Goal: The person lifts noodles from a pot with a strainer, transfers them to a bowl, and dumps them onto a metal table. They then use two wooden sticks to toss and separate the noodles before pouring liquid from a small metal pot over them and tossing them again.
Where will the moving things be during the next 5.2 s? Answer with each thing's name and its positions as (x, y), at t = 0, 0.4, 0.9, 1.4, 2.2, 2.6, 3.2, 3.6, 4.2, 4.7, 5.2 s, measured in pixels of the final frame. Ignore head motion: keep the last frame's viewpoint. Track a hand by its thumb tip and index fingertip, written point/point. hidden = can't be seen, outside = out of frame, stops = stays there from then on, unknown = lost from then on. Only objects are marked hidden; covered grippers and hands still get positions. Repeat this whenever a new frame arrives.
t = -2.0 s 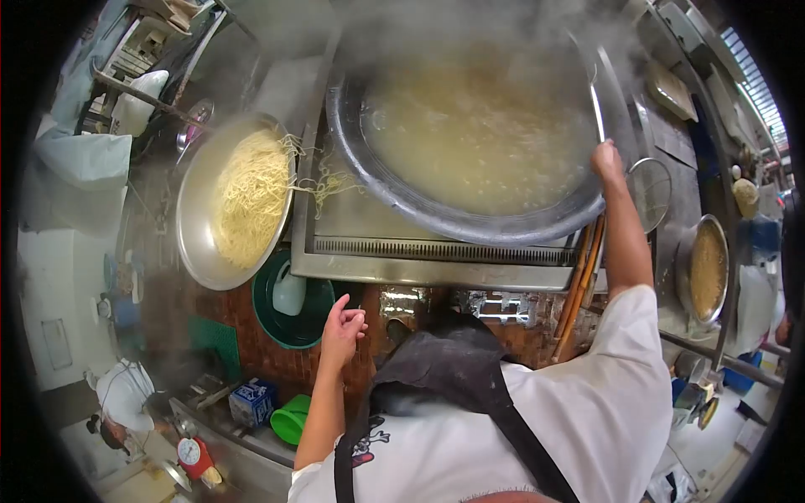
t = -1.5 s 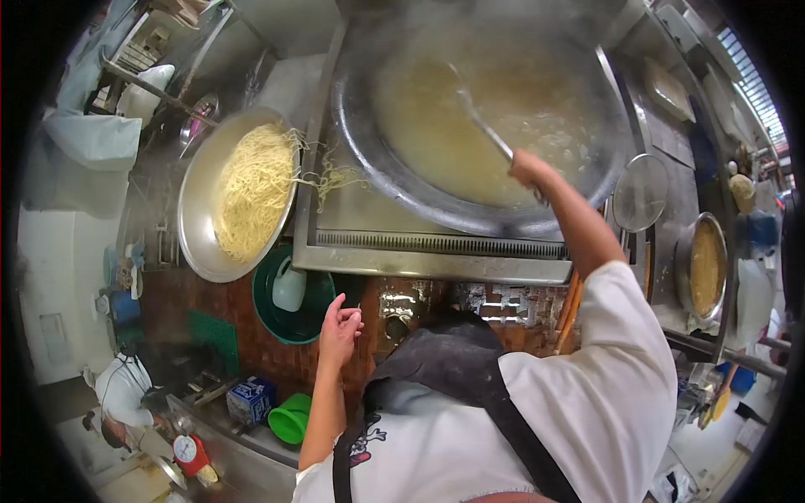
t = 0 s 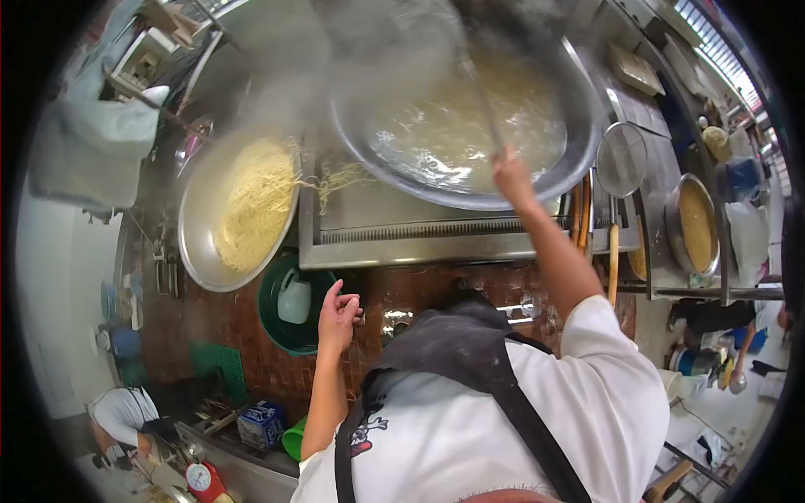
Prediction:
long metal-handled mesh strainer: (469, 69) (553, 93) (467, 168) (279, 138) (508, 137) (626, 205) (614, 208) stops
left hand: (355, 299)/(340, 282) (375, 288)/(359, 272) (348, 310)/(338, 289) (319, 351)/(311, 328) (402, 340)/(389, 316) (471, 322)/(456, 297) (471, 328)/(454, 305) (420, 339)/(403, 317) (272, 340)/(265, 325) (261, 307)/(257, 298) (265, 230)/(265, 221)
right hand: (495, 156)/(503, 148) (581, 134)/(584, 135) (486, 240)/(489, 244) (340, 257)/(352, 245) (527, 258)/(534, 253) (614, 285)/(617, 281) (620, 263)/(625, 269) (577, 241)/(583, 231) (353, 222)/(351, 213) (308, 159)/(306, 130) (302, 181)/(303, 179)

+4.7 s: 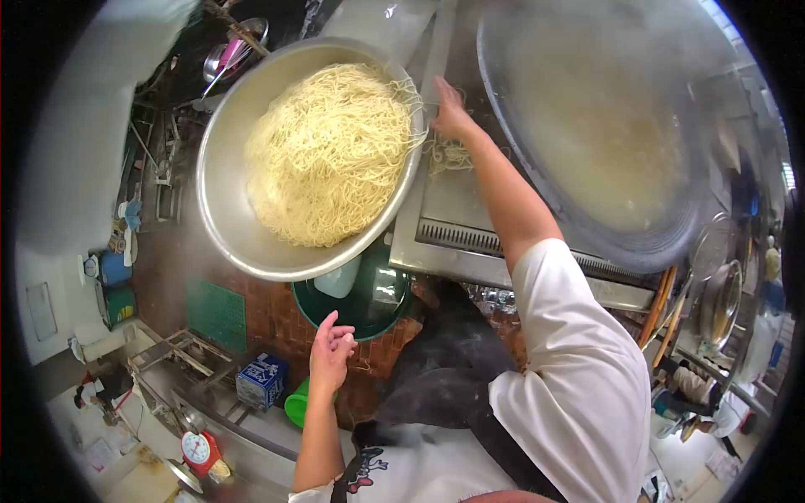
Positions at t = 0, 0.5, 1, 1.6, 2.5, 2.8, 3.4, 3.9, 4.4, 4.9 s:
left hand: (348, 336)/(335, 314) (381, 232)/(373, 209) (388, 241)/(382, 221) (437, 162)/(434, 159) (316, 190)/(316, 177) (297, 197)/(283, 174) (328, 259)/(312, 232) (316, 323)/(310, 309) (382, 256)/(375, 248) (393, 209)/(396, 205)
right hand: (430, 119)/(438, 78) (426, 153)/(423, 147) (434, 156)/(426, 129) (468, 151)/(474, 141) (394, 138)/(385, 134) (386, 146)/(365, 126) (357, 153)/(361, 150) (424, 195)/(434, 195) (414, 187)/(422, 185) (253, 101)/(270, 107)

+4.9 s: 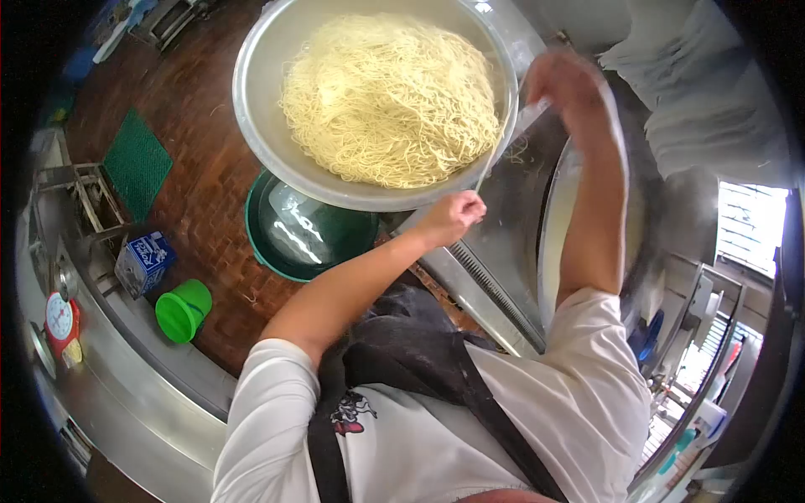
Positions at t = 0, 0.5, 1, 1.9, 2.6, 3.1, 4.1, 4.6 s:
large metal bowl: (375, 96) (375, 96) (375, 96) (375, 96) (369, 87) (360, 90) (380, 94) (350, 173)
pile of yellow noodles: (389, 101) (389, 101) (389, 101) (389, 101) (385, 99) (381, 97) (311, 135) (300, 177)
left hand: (477, 208)/(474, 204) outside unknown
right hand: (541, 74)/(536, 87) (476, 98)/(474, 76) unknown

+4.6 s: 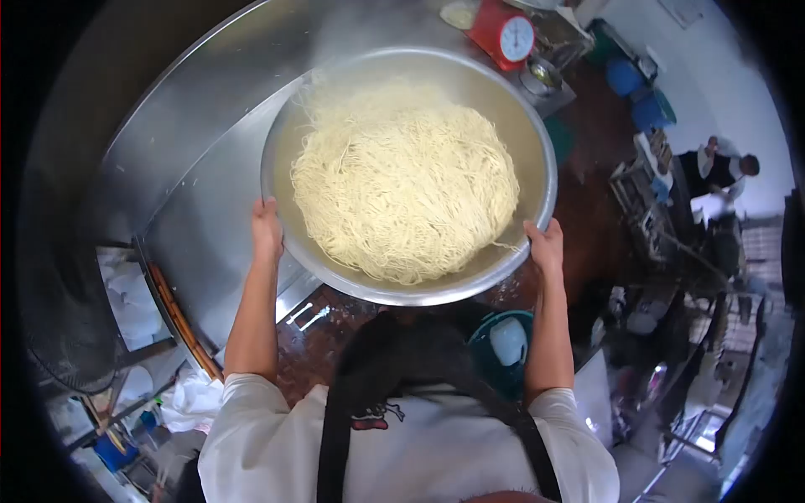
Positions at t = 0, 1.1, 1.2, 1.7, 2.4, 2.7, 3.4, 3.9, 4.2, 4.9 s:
large metal bowl: (409, 176) (502, 141) (528, 132) (621, 396) (578, 404) (582, 405) outside hidden hidden hidden
pile of yellow noodles: (405, 182) (327, 135) (319, 130) stops
yellow-brown bamboo stick: (179, 324) (179, 324) (179, 324) (179, 324) (179, 324) (179, 324) (179, 324) (238, 264) (281, 244) (295, 243)
reddish-brown bamboo stick: (185, 321) (185, 321) (185, 321) (185, 321) (185, 321) (185, 321) (185, 321) (239, 277) (270, 257) (285, 261)

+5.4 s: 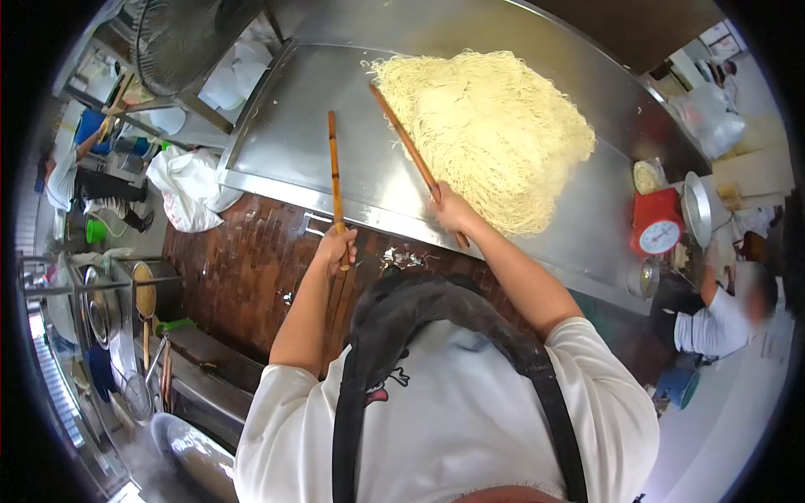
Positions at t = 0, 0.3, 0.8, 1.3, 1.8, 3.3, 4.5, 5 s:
pile of yellow noodles: (487, 133) (487, 133) (487, 133) (471, 127) (472, 130) (431, 119) stops
yellow-brown bamboo stick: (336, 189) (353, 128) (403, 156) (374, 142) (402, 160) (317, 170) (413, 151) (308, 130)
reddish-brown bamboo stick: (419, 163) (511, 119) (572, 137) (519, 114) (460, 118) (374, 122) (449, 148) (477, 120)
left hand: (356, 228)/(350, 233) (366, 195)/(360, 196) (368, 220)/(356, 202) (365, 176)/(363, 170) (405, 180)/(402, 174) (330, 173)/(331, 169) (425, 156)/(421, 156) (275, 179)/(276, 169)
right hand: (427, 200)/(434, 188) (521, 190)/(524, 174) (614, 184)/(616, 175) (546, 147)/(553, 137) (456, 129)/(463, 131) (367, 136)/(377, 131) (444, 162)/(450, 152) (525, 165)/(528, 154)

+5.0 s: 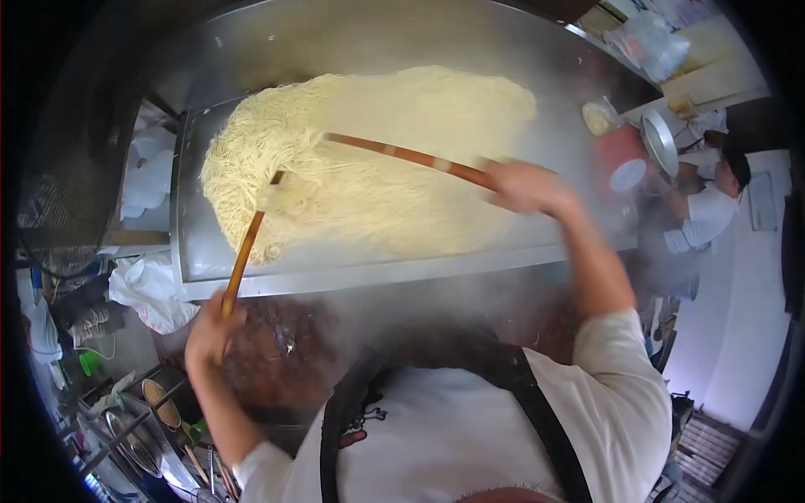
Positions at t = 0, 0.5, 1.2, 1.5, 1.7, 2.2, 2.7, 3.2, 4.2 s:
pile of yellow noodles: (365, 161) (450, 149) (511, 162) (461, 160) (486, 166) (515, 179) (479, 177) (488, 187) (622, 191)
yellow-brown bamboo stick: (248, 245) (447, 177) (408, 236) (449, 235) (501, 210) (428, 240) (470, 220) (409, 227) (558, 209)
reddish-brown bamboo stick: (425, 160) (519, 160) (591, 181) (528, 215) (559, 207) (623, 245) (550, 222) (542, 195) (648, 248)
left hand: (243, 312)/(237, 298) (459, 191)/(443, 178) (406, 320)/(385, 303) (448, 273)/(435, 250) (513, 228)/(494, 207) (387, 326)/(375, 289) (475, 255)/(465, 235) (423, 267)/(402, 237) (544, 262)/(543, 220)
right hand: (495, 198)/(493, 181) (524, 177)/(521, 175) (613, 220)/(611, 209) (543, 250)/(542, 248) (556, 224)/(554, 225) (634, 285)/(637, 271) (550, 252)/(552, 247) (542, 225)/(548, 215) (662, 285)/(664, 275)

